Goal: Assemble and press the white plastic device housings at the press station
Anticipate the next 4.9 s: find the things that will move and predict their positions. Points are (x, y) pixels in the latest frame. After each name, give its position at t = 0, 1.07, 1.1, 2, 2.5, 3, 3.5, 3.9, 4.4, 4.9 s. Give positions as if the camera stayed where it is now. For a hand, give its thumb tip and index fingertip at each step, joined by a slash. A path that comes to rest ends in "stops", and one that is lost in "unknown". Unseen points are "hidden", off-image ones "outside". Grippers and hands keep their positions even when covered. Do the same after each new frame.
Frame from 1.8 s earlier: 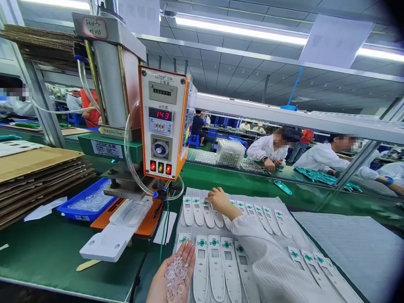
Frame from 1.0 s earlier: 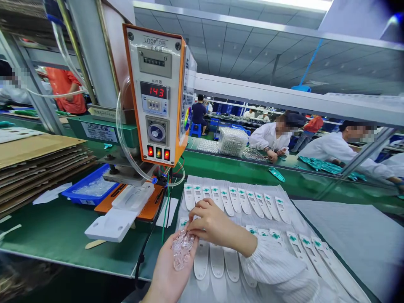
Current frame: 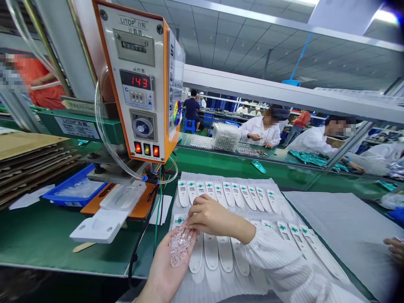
small clear plastic button: (186, 225) (207, 183) (209, 181) (209, 183) (212, 185) hidden hidden hidden hidden hidden
small clear plastic button: hidden hidden hidden hidden hidden hidden (189, 212) (219, 185) stops
right hand: (188, 227)/(187, 228) (205, 184)/(206, 186) (206, 183)/(208, 184) (207, 183)/(209, 180) (212, 183)/(212, 182) (179, 229)/(175, 226) (190, 212)/(191, 210) (218, 183)/(221, 182) stops

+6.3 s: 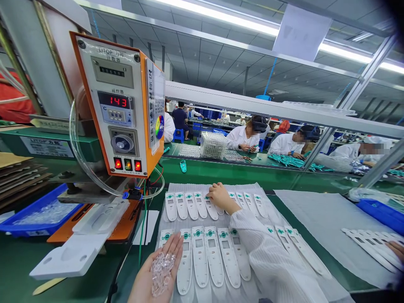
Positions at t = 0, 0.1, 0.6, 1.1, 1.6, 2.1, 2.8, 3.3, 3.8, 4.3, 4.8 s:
handful of clear plastic buttons: (162, 272) (162, 272) (164, 264) (165, 265) (170, 264) (170, 267) (171, 265) (172, 261) (167, 267) (165, 269) (164, 265)
small clear plastic button: hidden hidden hidden hidden hidden hidden (179, 236) (186, 225) (209, 193) (217, 192) (214, 192)
left hand: (161, 254)/(171, 237) (163, 253)/(171, 236) (163, 244)/(170, 228) (163, 244)/(172, 230) (168, 244)/(175, 232) (171, 245)/(177, 233) (171, 248)/(177, 234) (168, 246)/(176, 237) (165, 248)/(174, 235) (162, 251)/(174, 237) (161, 248)/(172, 235)
right hand: (207, 198)/(209, 197) (208, 197)/(208, 197) (171, 253)/(165, 248) (179, 244)/(179, 243) (180, 239)/(175, 238) (180, 238)/(176, 240) (176, 239)/(180, 234) (185, 221)/(186, 220) (207, 191)/(210, 190) (215, 190)/(218, 188) (213, 191)/(216, 189)

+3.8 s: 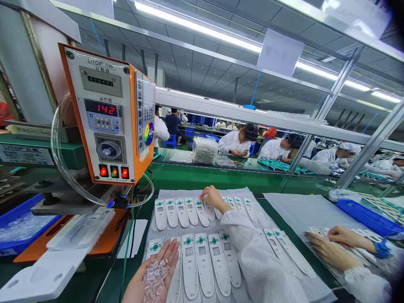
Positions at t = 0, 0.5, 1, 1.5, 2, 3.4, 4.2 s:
right hand: (199, 197)/(201, 196) (207, 196)/(210, 194) (205, 197)/(208, 194) stops

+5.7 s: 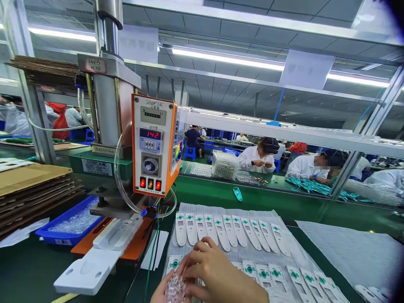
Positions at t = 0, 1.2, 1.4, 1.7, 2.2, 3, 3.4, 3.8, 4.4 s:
small clear plastic button: hidden hidden hidden hidden hidden hidden hidden (190, 272) (243, 216)
right hand: (183, 298)/(181, 288) (235, 210)/(237, 210) (233, 210)/(235, 212) (234, 214)/(236, 213) (234, 215)/(237, 213) (235, 213)/(231, 213) (191, 275)/(186, 271) (190, 279)/(189, 276) (239, 213)/(242, 213)

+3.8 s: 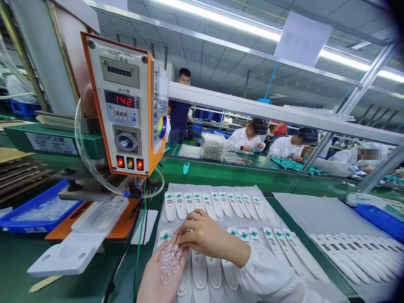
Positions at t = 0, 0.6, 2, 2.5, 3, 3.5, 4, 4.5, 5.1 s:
small clear plastic button: (179, 244) (228, 193) (230, 195) (230, 195) (232, 195) (231, 195) (231, 195) (232, 194) hidden
right hand: (178, 249)/(178, 247) (224, 190)/(227, 190) (229, 194)/(231, 192) (229, 196)/(230, 194) (229, 195)/(232, 194) (229, 196)/(231, 194) (229, 196)/(231, 195) (230, 198)/(232, 196) (182, 246)/(179, 245)

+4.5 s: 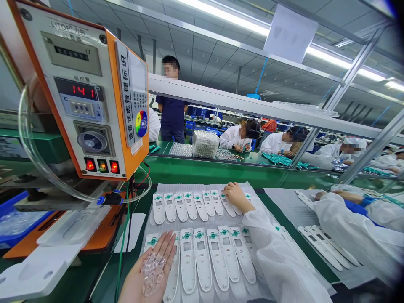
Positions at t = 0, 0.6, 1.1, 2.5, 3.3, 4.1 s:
handful of clear plastic buttons: (153, 273) (157, 269) (155, 270) (155, 266) (155, 262) (164, 262)
small clear plastic button: hidden hidden (164, 253) (228, 188) (230, 192) hidden
left hand: (149, 253)/(162, 237) (153, 249)/(164, 231) (153, 249)/(164, 230) (153, 242)/(166, 228) (152, 243)/(163, 229) (161, 244)/(170, 229)
right hand: (221, 196)/(224, 195) (167, 254)/(165, 253) (165, 257)/(163, 255) (226, 187)/(228, 187) (229, 191)/(231, 189) (221, 188)/(218, 188)

